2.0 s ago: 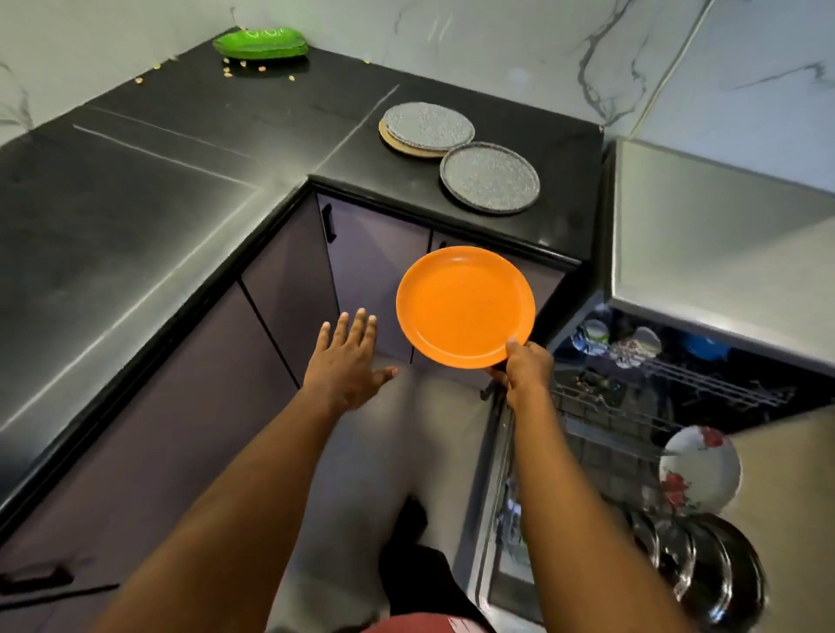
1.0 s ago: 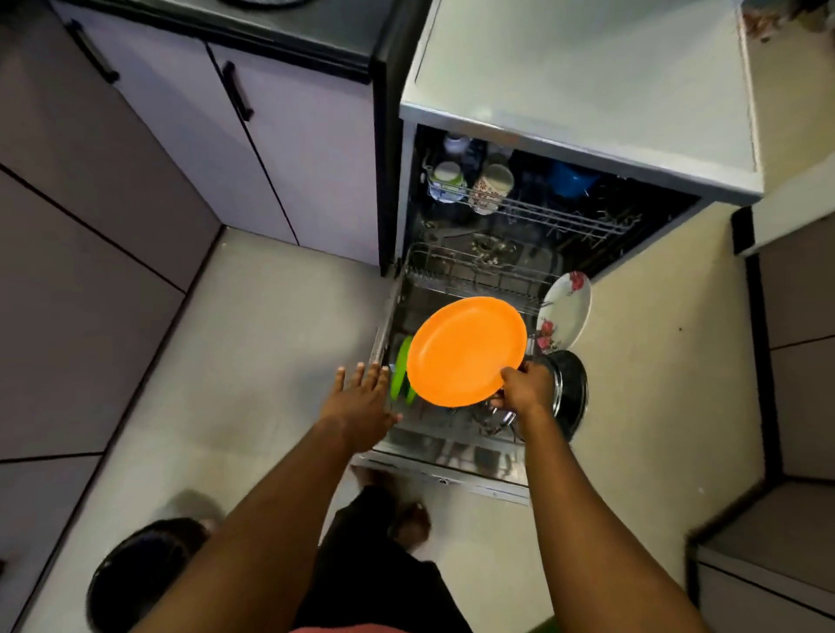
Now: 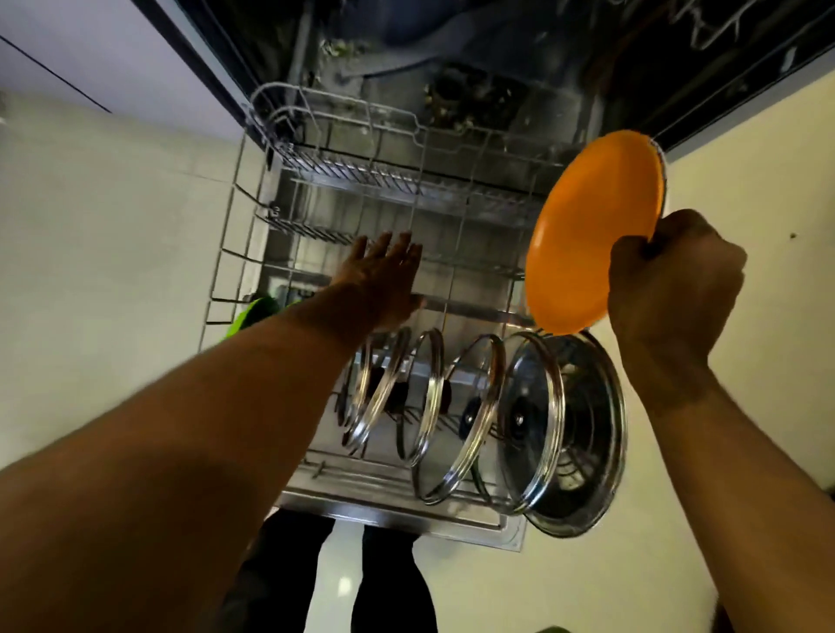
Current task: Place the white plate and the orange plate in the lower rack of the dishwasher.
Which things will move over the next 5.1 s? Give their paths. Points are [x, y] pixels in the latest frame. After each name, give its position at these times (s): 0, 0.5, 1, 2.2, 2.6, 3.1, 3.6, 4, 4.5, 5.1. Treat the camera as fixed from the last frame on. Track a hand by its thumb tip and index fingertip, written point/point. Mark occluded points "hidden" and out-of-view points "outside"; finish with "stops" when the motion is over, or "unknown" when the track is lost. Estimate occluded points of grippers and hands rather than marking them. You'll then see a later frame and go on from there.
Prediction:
orange plate: [591, 231] [600, 223] [600, 219] [564, 236] stops
left hand: [424, 293]/[417, 235] [452, 294]/[438, 240] [449, 297]/[438, 240] [384, 305]/[371, 243] [93, 440]/[85, 306] unknown
right hand: [646, 236]/[645, 242] [642, 205]/[650, 216] [637, 201]/[640, 217] [465, 304]/[470, 271] [124, 457]/[191, 319] unknown

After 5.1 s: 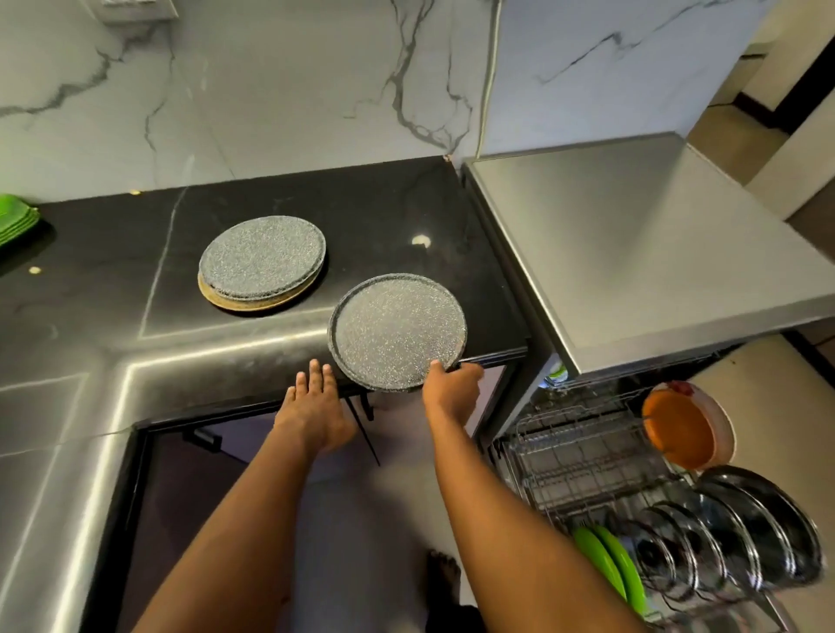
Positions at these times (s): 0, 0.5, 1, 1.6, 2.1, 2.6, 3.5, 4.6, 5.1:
gray speckled plate: [397, 332] [416, 391] [474, 476] [634, 540] [765, 582] [758, 457] [703, 421] [686, 422] [697, 432]
left hand: [348, 414]/[324, 363] [348, 465]/[314, 406] [426, 565]/[373, 500] outside/[590, 598] outside/[699, 621] [729, 521]/[687, 484] [653, 479]/[629, 453] [643, 485]/[623, 456] [648, 478]/[629, 451]
right hand: [437, 364]/[454, 368] [469, 433]/[465, 430] [549, 523]/[539, 523] [715, 582]/[708, 578] outside [798, 471]/[798, 461] [713, 428]/[719, 416] [703, 426]/[703, 424] [720, 447]/[723, 442]

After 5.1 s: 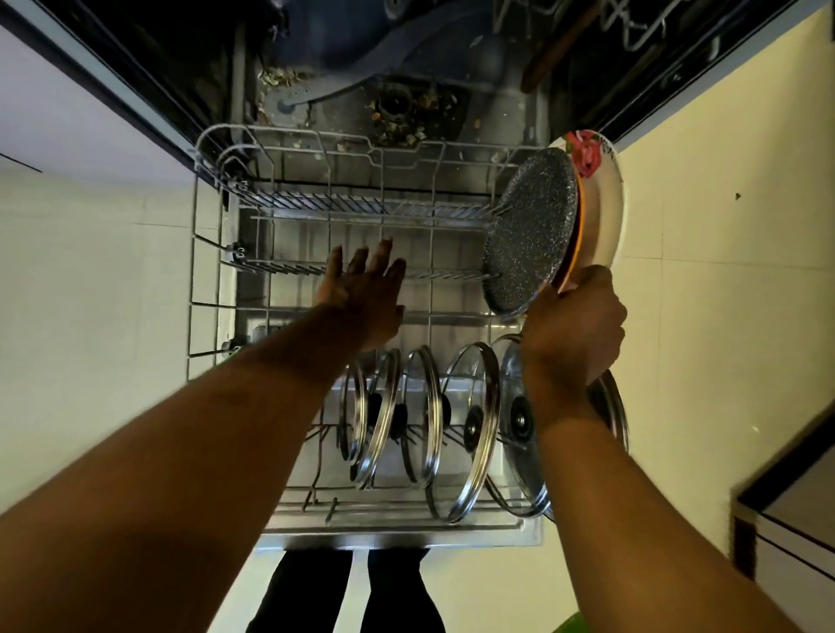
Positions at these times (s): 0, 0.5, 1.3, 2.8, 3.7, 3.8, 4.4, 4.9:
left hand: [405, 303]/[403, 248] [270, 347]/[246, 262] unknown
right hand: [562, 284]/[575, 277] [348, 367]/[381, 290] unknown

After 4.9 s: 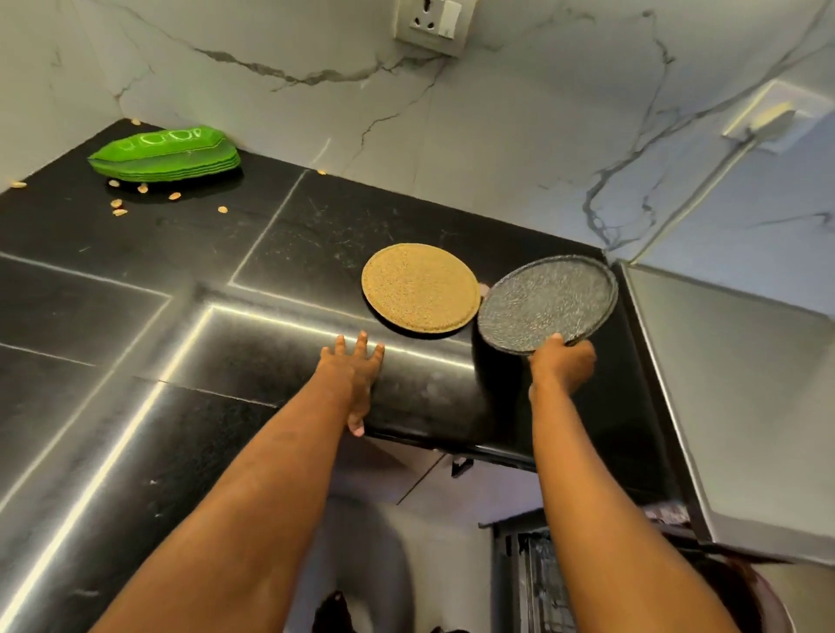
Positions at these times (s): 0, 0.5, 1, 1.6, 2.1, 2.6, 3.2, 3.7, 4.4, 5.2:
gray speckled plate: [548, 304] [565, 390] [637, 523] outside outside outside [760, 627] [766, 624] [740, 616] outside
left hand: [360, 432]/[379, 339] [499, 452]/[482, 381] [595, 631]/[568, 539] outside outside outside outside/[653, 608] outside/[647, 613] outside/[649, 611] outside
right hand: [555, 338]/[558, 341] [587, 442]/[583, 429] [669, 591]/[661, 576] outside outside outside outside/[779, 632] outside/[780, 629] [744, 621]/[753, 623] outside

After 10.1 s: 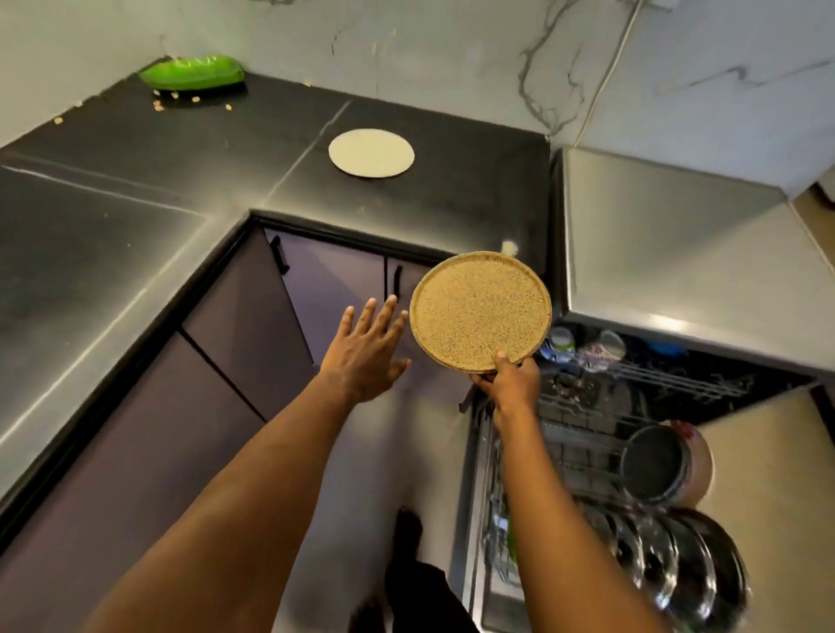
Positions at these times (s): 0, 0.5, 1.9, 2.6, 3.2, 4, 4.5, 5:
tan speckled plate: [480, 312] [561, 417] [659, 447] [652, 448] [647, 447] [642, 450] stops
left hand: [409, 356]/[404, 303] [513, 482]/[501, 417] [596, 481]/[593, 453] [589, 485]/[590, 455] [589, 481]/[593, 454] [597, 496]/[580, 463] [544, 512]/[523, 463] [382, 456]/[360, 411]
right hand: [497, 352]/[502, 346] [604, 479]/[602, 469] [681, 460]/[685, 457] [673, 459]/[676, 461] [651, 462]/[666, 471] [619, 496]/[627, 468] [572, 495]/[573, 449] [396, 416]/[394, 362]

